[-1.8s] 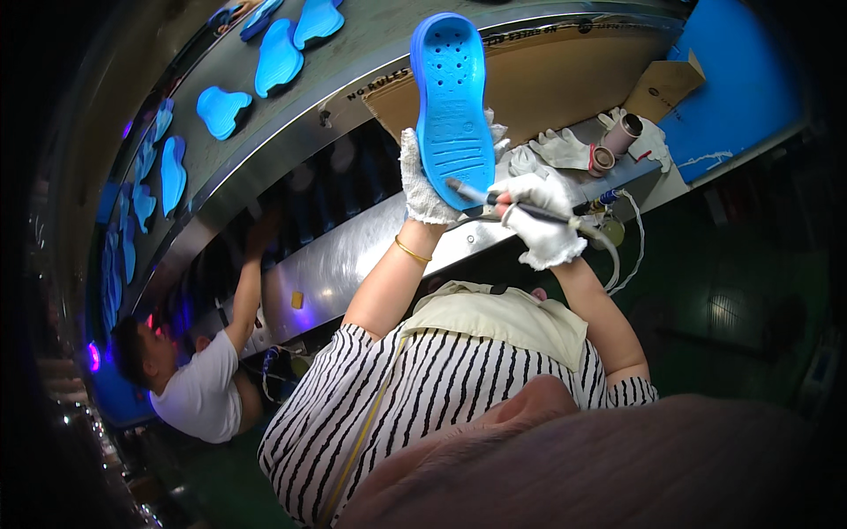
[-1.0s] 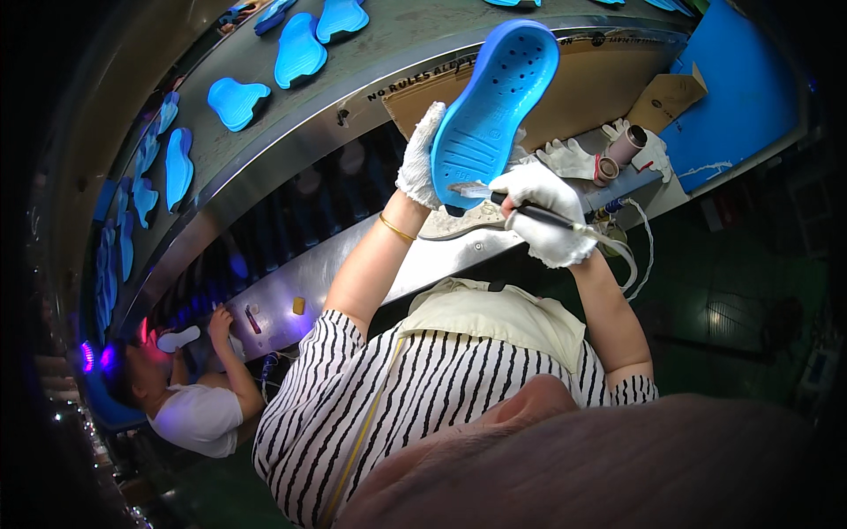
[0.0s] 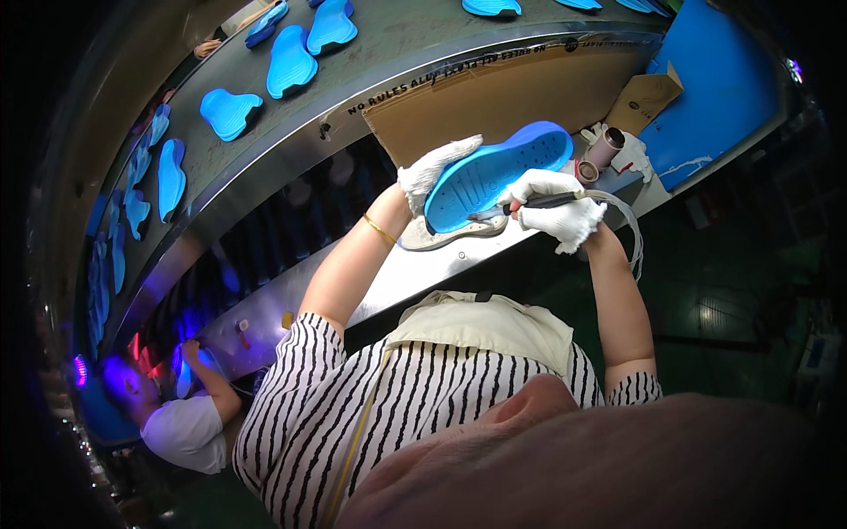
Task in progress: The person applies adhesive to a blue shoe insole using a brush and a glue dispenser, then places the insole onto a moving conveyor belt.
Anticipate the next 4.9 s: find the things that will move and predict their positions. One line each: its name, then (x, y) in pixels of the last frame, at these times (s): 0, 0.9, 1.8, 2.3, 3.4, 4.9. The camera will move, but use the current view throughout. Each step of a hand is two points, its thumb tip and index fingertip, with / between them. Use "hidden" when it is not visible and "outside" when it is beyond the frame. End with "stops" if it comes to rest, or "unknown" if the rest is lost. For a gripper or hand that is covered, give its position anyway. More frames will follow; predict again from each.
glue brush with hose: (532, 204) (565, 196) (568, 196) (552, 188) (453, 189) (462, 249)
blue shoe insole: (496, 175) (468, 128) (414, 6) (414, 6) (414, 6) hidden
blue shoe insole: (331, 25) (331, 25) (331, 25) (241, 71) (422, 227) (342, 183)
left hand: (480, 139)/(493, 158) (426, 100)/(481, 115) (313, 65)/(304, 46) (203, 87)/(200, 71) (370, 189)/(416, 170) (299, 209)/(379, 143)
right hand: (517, 215)/(515, 208) (551, 195)/(553, 189) (532, 197)/(538, 187) (525, 195)/(529, 180) (434, 191)/(440, 174) (437, 250)/(441, 241)

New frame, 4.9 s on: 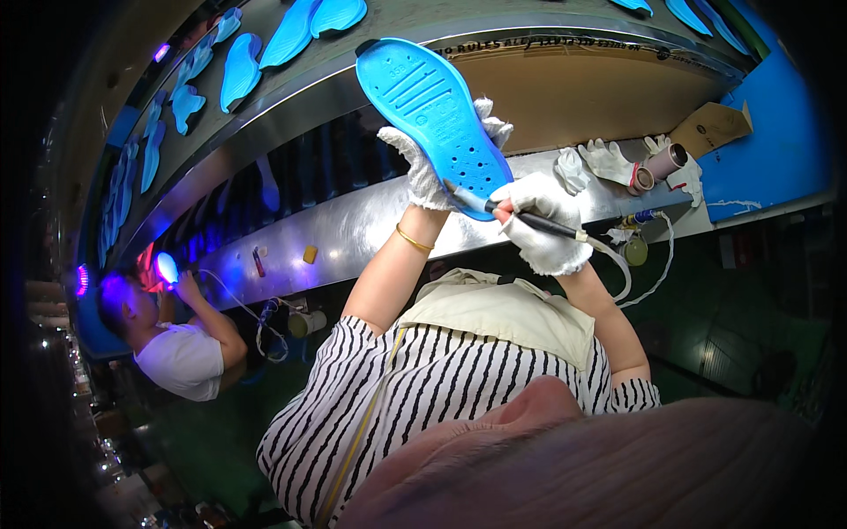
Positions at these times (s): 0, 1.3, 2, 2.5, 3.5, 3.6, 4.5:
glue brush with hose: (529, 220) (539, 179) (575, 163) (521, 212) (533, 210) (522, 216) (535, 223)
blue shoe insole: (437, 126) (483, 145) (491, 182) (480, 164) (464, 114) stops
left hand: (370, 139)/(471, 94) (492, 108)/(499, 126) (464, 148)/(513, 157) (438, 134)/(499, 130) (403, 128)/(481, 107) (403, 125)/(482, 103) (404, 99)/(491, 97)
right hand: (505, 213)/(512, 206) (524, 195)/(525, 183) (547, 157)/(558, 144) (506, 205)/(508, 189) (506, 211)/(510, 202) (499, 216)/(503, 207) (512, 230)/(514, 214)

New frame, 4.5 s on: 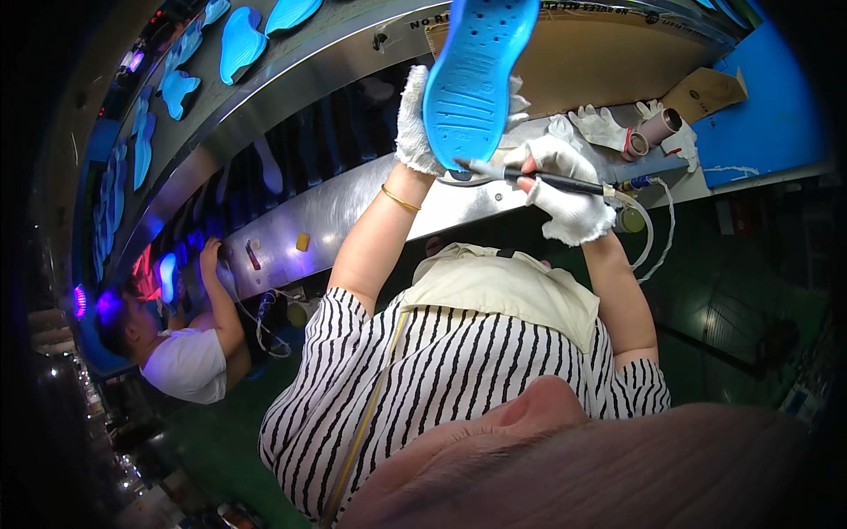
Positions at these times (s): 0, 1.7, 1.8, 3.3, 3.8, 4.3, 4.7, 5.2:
glue brush with hose: (545, 179) (572, 174) (571, 174) (576, 140) (550, 135) (510, 140) (499, 165) (515, 192)
blue shoe insole: (475, 77) (501, 98) (499, 95) outside outside outside outside hidden
blue shoe insole: outside outside outside (245, 1) (406, 184) (470, 163) (445, 165) (447, 160)
left hand: (413, 67)/(495, 64) (463, 62)/(509, 77) (459, 60)/(505, 74) (188, 20)/(211, 4) (360, 112)/(439, 103) (411, 116)/(471, 104) (388, 111)/(462, 103) (413, 150)/(475, 153)
right hand: (524, 187)/(525, 171) (562, 164)/(557, 155) (563, 168)/(558, 158) (559, 142)/(563, 127) (531, 138)/(538, 121) (488, 136)/(495, 118) (476, 176)/(477, 161) (496, 191)/(500, 181)

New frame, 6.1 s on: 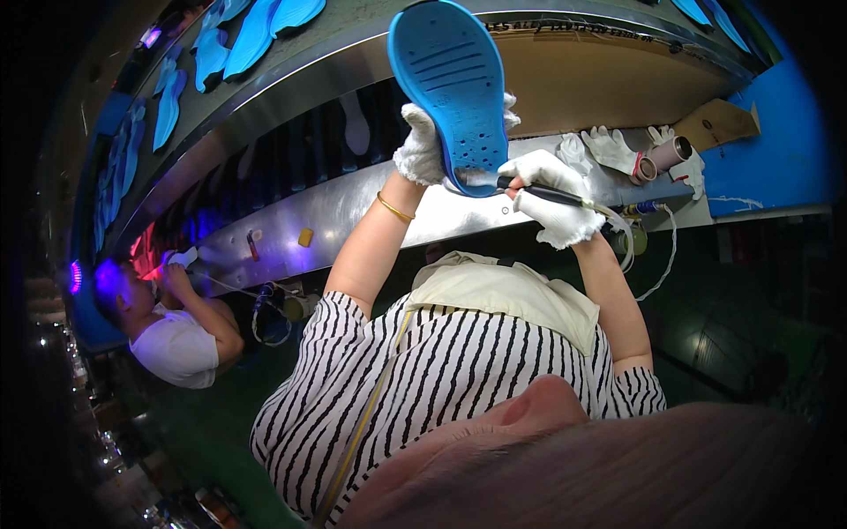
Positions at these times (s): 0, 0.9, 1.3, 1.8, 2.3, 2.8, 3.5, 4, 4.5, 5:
glue brush with hose: (536, 192) (551, 180) (595, 176) (589, 159) (538, 213) (530, 228) (556, 215) (550, 204) (551, 232) (541, 209)
blue shoe insole: (457, 99) (496, 135) (468, 78) (511, 190) (503, 172) (485, 153) (515, 119) (505, 109) (506, 112) (543, 155)
left hand: (395, 114)/(497, 87) (511, 92)/(512, 120) (417, 60)/(471, 65) (478, 141)/(524, 150) (452, 120)/(518, 123) (430, 105)/(499, 106) (442, 103)/(523, 95) (435, 94)/(514, 83) (435, 79)/(519, 83) (512, 99)/(531, 121)
right hand: (516, 196)/(519, 187) (537, 192)/(538, 183) (566, 184)/(571, 172) (559, 155)/(569, 141) (524, 203)/(528, 188) (516, 228)/(520, 212) (537, 210)/(543, 198) (530, 209)/(532, 199) (529, 236)/(533, 228) (522, 218)/(517, 205)

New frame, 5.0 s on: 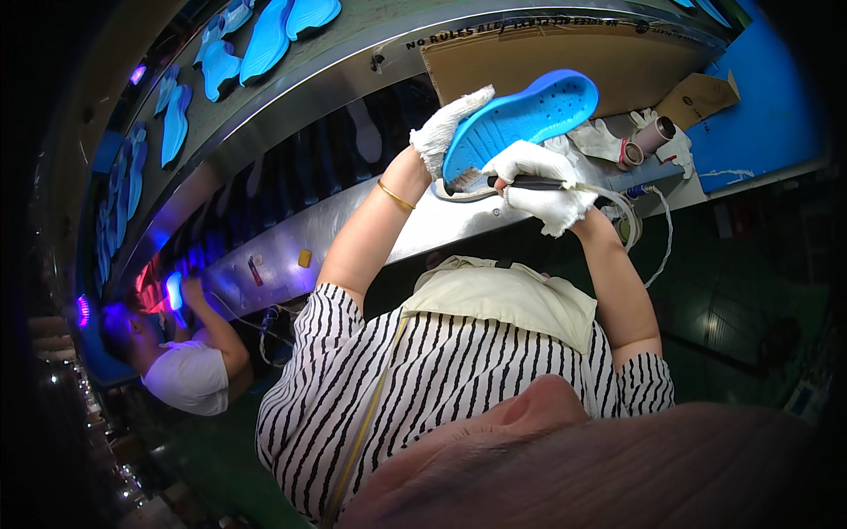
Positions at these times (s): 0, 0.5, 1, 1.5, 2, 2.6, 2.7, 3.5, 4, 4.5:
glue brush with hose: (527, 184) (554, 178) (542, 195) (553, 160) (569, 146) (591, 170) (585, 179) (567, 169) (561, 172) (532, 177)
blue shoe insole: (516, 124) (521, 156) (504, 109) (503, 118) (499, 134) outside outside stops
blue shoe insole: (312, 13) (312, 13) (312, 13) (312, 13) (312, 13) (312, 13) (312, 13) (260, 45) (443, 213) (489, 192)
left hand: (486, 89)/(507, 109) (508, 114)/(519, 132) (453, 99)/(514, 109) (451, 111)/(510, 115) (454, 114)/(502, 123) outside outside (184, 68)/(204, 42) (371, 137)/(462, 137) (422, 137)/(484, 124)
right hand: (510, 196)/(503, 183) (541, 192)/(535, 181) (516, 200)/(516, 186) (530, 163)/(531, 150) (556, 143)/(558, 133) (569, 171)/(583, 165) (562, 176)/(574, 170) (545, 171)/(552, 161) (537, 169)/(545, 159) (508, 173)/(515, 151)

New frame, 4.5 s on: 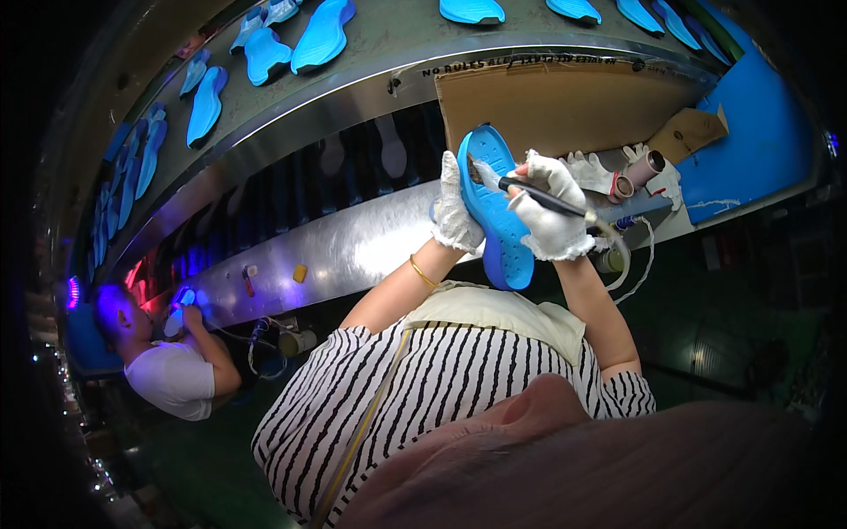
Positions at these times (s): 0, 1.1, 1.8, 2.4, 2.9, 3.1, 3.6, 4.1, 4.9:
glue brush with hose: (536, 194) (525, 233) (534, 225) (531, 228) (542, 200) (554, 212) (565, 191) (535, 213) (558, 211)
blue shoe insole: (496, 208) (468, 172) (455, 138) (494, 160) (490, 166) (475, 144) (482, 195) (494, 189) (498, 154)
left hand: (441, 153)/(495, 148) (413, 156)/(499, 153) (379, 141)/(491, 115) (496, 112)/(510, 143) (505, 119)/(507, 140) (463, 104)/(487, 120) (462, 171)/(499, 173) (457, 150)/(510, 155) (441, 143)/(516, 140)
right hand: (515, 191)/(523, 172) (505, 232)/(512, 220) (513, 232)/(517, 222) (515, 239)/(513, 230) (526, 215)/(527, 207) (540, 223)/(540, 213) (544, 188)/(552, 174) (516, 212)/(520, 195) (536, 212)/(543, 200)

